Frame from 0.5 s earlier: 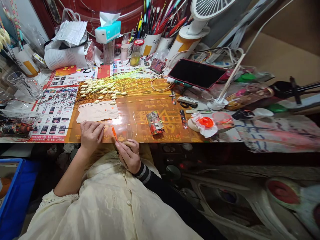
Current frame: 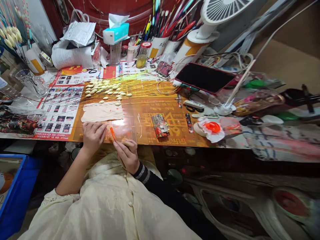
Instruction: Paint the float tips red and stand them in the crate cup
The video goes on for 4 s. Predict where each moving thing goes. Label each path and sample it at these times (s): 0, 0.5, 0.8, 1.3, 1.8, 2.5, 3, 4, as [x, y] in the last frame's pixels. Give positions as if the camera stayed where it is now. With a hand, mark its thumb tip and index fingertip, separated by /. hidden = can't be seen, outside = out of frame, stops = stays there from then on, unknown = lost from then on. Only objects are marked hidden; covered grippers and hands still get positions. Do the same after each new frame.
right hand: [119, 150]/[115, 143] [118, 150]/[113, 142] [119, 150]/[114, 143] [115, 152]/[109, 145] [114, 151]/[107, 143] [113, 150]/[107, 143] [113, 150]/[107, 143] [118, 153]/[113, 147]

